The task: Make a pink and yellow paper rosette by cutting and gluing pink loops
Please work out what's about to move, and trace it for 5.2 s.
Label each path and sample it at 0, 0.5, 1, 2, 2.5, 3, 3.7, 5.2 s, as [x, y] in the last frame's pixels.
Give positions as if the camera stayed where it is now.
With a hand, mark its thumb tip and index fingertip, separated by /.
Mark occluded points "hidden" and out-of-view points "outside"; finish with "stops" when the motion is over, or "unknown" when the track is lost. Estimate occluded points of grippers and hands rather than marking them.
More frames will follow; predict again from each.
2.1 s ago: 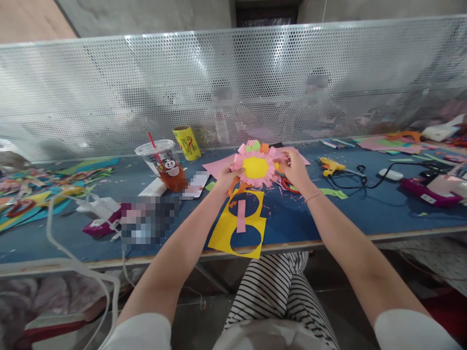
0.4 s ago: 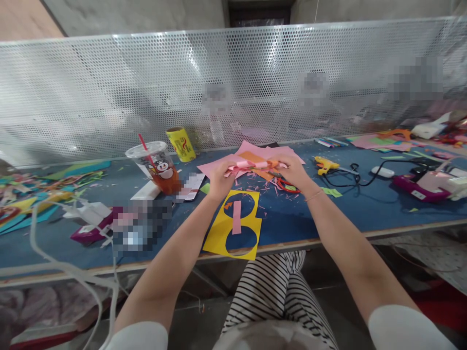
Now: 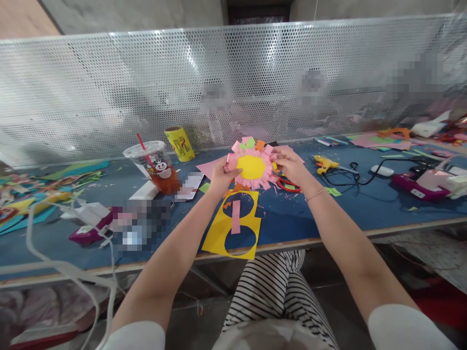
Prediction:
pink and yellow paper rosette: [251, 167] [253, 170] [251, 169] [250, 165] [246, 162] [253, 166] [253, 166] [238, 159]
left hand: [243, 170]/[240, 163] [246, 173]/[242, 167] [244, 172]/[241, 165] [233, 172]/[237, 168] [236, 176]/[239, 178] [245, 181]/[247, 183] [245, 183]/[249, 184] [231, 166]/[226, 160]
right hand: [273, 160]/[270, 152] [273, 160]/[271, 159] [269, 168]/[267, 158] [268, 170]/[262, 160] [276, 155]/[277, 156] [263, 168]/[265, 159] [265, 167]/[268, 160] [276, 160]/[279, 155]

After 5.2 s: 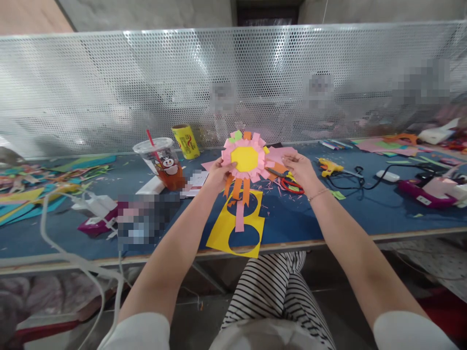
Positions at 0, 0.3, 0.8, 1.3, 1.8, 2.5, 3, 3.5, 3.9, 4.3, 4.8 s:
pink and yellow paper rosette: [244, 158] [248, 163] [253, 167] [257, 170] [254, 167] [232, 170] [234, 175] [238, 176] [233, 175] stops
pink paper strip: [240, 216] [240, 216] [240, 216] [240, 216] [240, 216] [240, 216] [240, 216] [243, 203] [258, 173] [255, 172] [253, 172]
left hand: [237, 164]/[232, 159] [240, 167]/[237, 160] [245, 171]/[243, 163] [250, 172]/[248, 165] [246, 171]/[243, 163] [228, 170]/[225, 167] [232, 176]/[226, 171] [240, 168]/[239, 165] [258, 179]/[256, 180] [254, 176]/[253, 179] [253, 175]/[253, 178]
right hand: [282, 160]/[285, 156] [280, 165]/[282, 157] [283, 155]/[278, 156] [278, 158]/[277, 159] [279, 157]/[275, 158] [241, 209]/[245, 198] [239, 211]/[240, 201] [244, 196]/[244, 193] [261, 171]/[264, 174] [321, 168]/[337, 165] unknown

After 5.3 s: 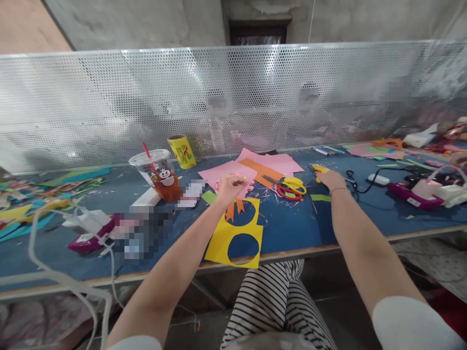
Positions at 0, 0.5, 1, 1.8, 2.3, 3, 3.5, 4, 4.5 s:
yellow hot glue gun: [321, 171] [312, 167] [289, 155] [274, 166] [275, 166] [277, 165] [278, 163] [295, 170] [313, 177]
right hand: [315, 174]/[323, 176] [309, 174]/[317, 177] [285, 169]/[291, 161] [275, 177]/[280, 165] [274, 177]/[279, 167] [276, 176]/[280, 167] [278, 174]/[282, 164] unknown

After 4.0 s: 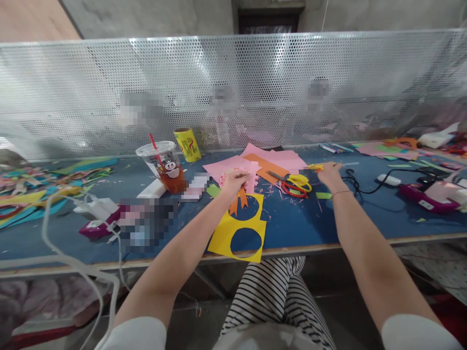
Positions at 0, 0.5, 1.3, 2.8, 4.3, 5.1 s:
pink paper strip: [251, 182] [253, 181] [256, 181] [260, 178] stops
yellow hot glue gun: [301, 166] [320, 174] stops
left hand: [254, 176]/[251, 177] [253, 176]/[249, 178] [256, 179]/[251, 178] [256, 182]/[257, 181] [257, 184]/[258, 184] [265, 184]/[257, 183]

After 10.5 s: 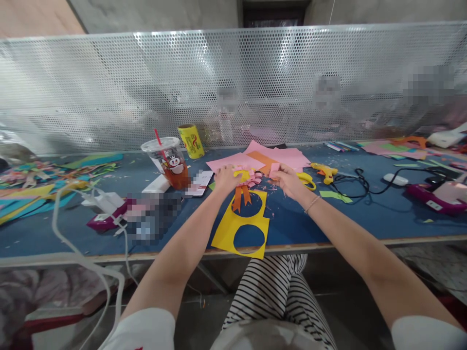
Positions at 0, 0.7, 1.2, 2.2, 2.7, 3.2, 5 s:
pink and yellow paper rosette: [240, 176] [247, 174] [253, 175] [254, 170] [253, 163] [252, 160] [243, 180]
pink paper strip: [274, 169] [272, 177] [272, 177] [272, 170] [274, 168] [282, 163] [250, 172]
right hand: [272, 174]/[272, 171] [270, 181]/[269, 177] [272, 181]/[267, 176] [271, 175]/[268, 172] [273, 174]/[270, 169] [281, 167]/[281, 165] [320, 174]/[327, 175]

